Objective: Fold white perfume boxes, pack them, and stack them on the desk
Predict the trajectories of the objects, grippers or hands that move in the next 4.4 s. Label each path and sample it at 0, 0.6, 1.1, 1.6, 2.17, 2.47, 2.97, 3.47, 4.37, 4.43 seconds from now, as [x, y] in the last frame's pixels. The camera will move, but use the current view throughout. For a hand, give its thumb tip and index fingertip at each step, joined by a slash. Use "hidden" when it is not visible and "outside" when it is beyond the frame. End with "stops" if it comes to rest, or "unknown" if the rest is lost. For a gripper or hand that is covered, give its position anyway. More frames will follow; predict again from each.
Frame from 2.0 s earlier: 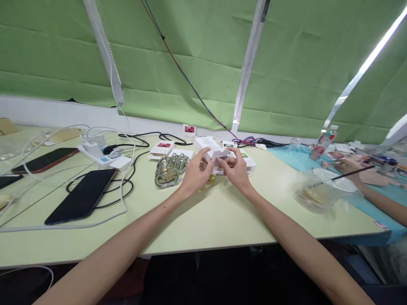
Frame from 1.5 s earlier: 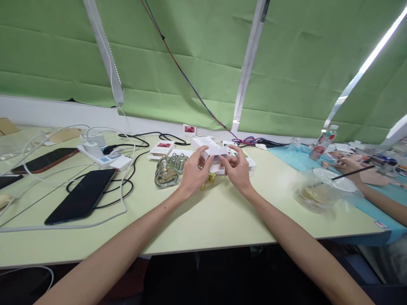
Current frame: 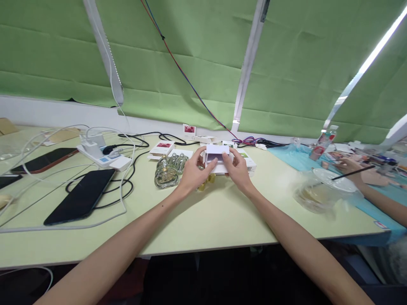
white perfume box with green floral picture: [216, 153] [217, 154] [217, 154] [216, 151] [213, 149] [203, 152] [208, 150] stops
left hand: [217, 160]/[210, 149] [216, 160]/[210, 151] [212, 157]/[211, 151] [208, 157]/[209, 147] [205, 158]/[207, 145] [202, 154]/[206, 156] [198, 158]/[206, 156] [197, 155]/[203, 157] [195, 156]/[200, 155] [195, 156]/[200, 155]
right hand: [223, 153]/[221, 149] [223, 153]/[220, 156] [224, 154]/[221, 157] [225, 153]/[221, 149] [220, 161]/[226, 140] [223, 159]/[228, 141] [214, 166]/[224, 142] [216, 164]/[225, 143] [215, 164]/[229, 139] [215, 164]/[229, 139]

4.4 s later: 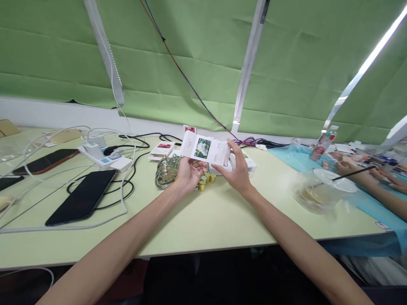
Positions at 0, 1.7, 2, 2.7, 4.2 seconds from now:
white perfume box with green floral picture: [207, 149] [209, 150] [210, 150] [208, 149] [239, 143]
right hand: [215, 165]/[229, 140] [216, 164]/[231, 139] [216, 165]/[234, 138] [216, 164]/[229, 140] [239, 152]/[252, 142]

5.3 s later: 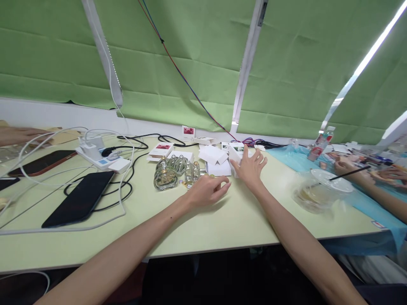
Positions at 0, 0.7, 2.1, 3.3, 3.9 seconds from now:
white perfume box with red floral picture: [161, 152] [161, 152] [161, 152] [160, 151] [160, 142]
left hand: [228, 185]/[230, 188] [229, 190]/[218, 199] [226, 196]/[217, 203] [222, 201]/[215, 204] [223, 200]/[216, 204]
right hand: [233, 159]/[246, 146] [215, 169]/[212, 169] [194, 151]/[192, 149] [160, 158]/[165, 142] [159, 148]/[168, 134]

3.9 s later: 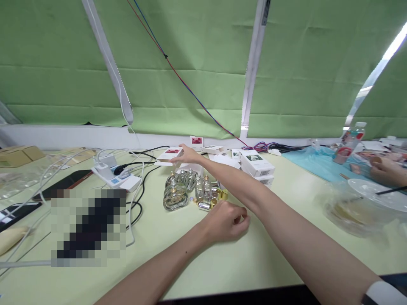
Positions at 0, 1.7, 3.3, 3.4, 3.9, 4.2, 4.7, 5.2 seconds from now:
white perfume box with red floral picture: [170, 155] [229, 169] [231, 171] [231, 171] [217, 162] [219, 162] [227, 163] [224, 160]
left hand: [242, 220]/[234, 226] [222, 185]/[230, 176] [226, 189]/[236, 179] [225, 188]/[234, 178] [220, 177]/[217, 167] [225, 180]/[217, 168] [229, 186]/[223, 169] [222, 183]/[219, 166]

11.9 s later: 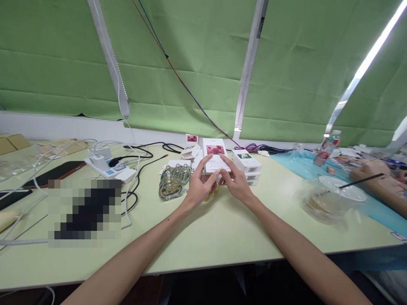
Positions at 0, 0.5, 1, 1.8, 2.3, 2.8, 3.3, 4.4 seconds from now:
white perfume box with red floral picture: [216, 154] [216, 154] [215, 154] [216, 154] [216, 155] [217, 154] [225, 157] [229, 170]
left hand: [221, 171]/[213, 156] [220, 169]/[213, 156] [219, 169]/[213, 156] [219, 169]/[213, 156] [218, 169]/[213, 157] [218, 168]/[214, 156] [226, 176]/[206, 151] [222, 172]/[217, 161]
right hand: [221, 169]/[220, 155] [221, 168]/[220, 155] [221, 169]/[219, 155] [221, 169]/[218, 157] [221, 169]/[218, 157] [224, 166]/[224, 151] [236, 160]/[234, 151] [235, 162]/[234, 157]

